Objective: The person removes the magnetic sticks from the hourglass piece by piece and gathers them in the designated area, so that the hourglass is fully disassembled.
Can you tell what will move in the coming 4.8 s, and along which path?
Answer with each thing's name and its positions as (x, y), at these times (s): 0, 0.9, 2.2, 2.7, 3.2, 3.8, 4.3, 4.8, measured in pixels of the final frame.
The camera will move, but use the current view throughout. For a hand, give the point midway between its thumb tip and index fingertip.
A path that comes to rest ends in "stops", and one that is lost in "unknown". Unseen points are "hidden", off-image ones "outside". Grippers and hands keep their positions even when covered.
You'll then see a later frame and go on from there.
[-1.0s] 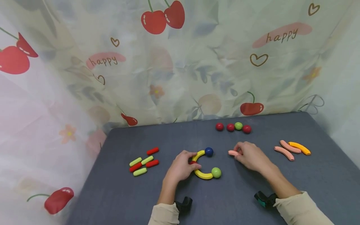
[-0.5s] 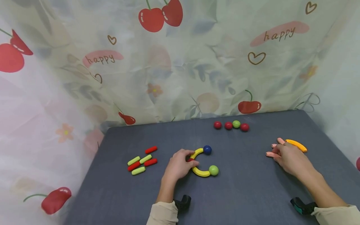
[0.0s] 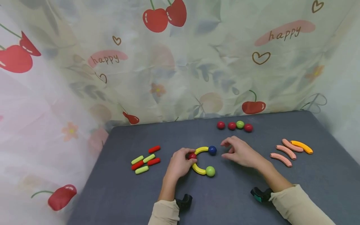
blue magnetic ball: (212, 151) (221, 140) hidden (222, 135) stops
yellow curved magnetic stick: (201, 149) (201, 149) (214, 144) (268, 160) (271, 162) (274, 164) stops
green magnetic ball: (210, 171) (210, 171) (210, 171) (210, 171) (210, 171) (206, 171) (213, 162) (231, 134)
right hand: (221, 150) (216, 139) (213, 144) (261, 161) (237, 161) (204, 170) (209, 161) (229, 133)

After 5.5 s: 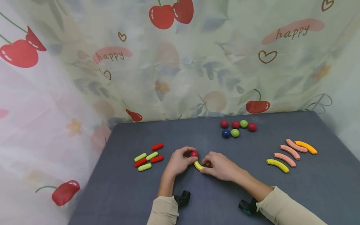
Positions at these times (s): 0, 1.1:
yellow curved magnetic stick: (200, 167) (276, 175)
red magnetic ball: (194, 154) (215, 128)
left hand: (196, 152) (215, 126)
right hand: (202, 165) (273, 176)

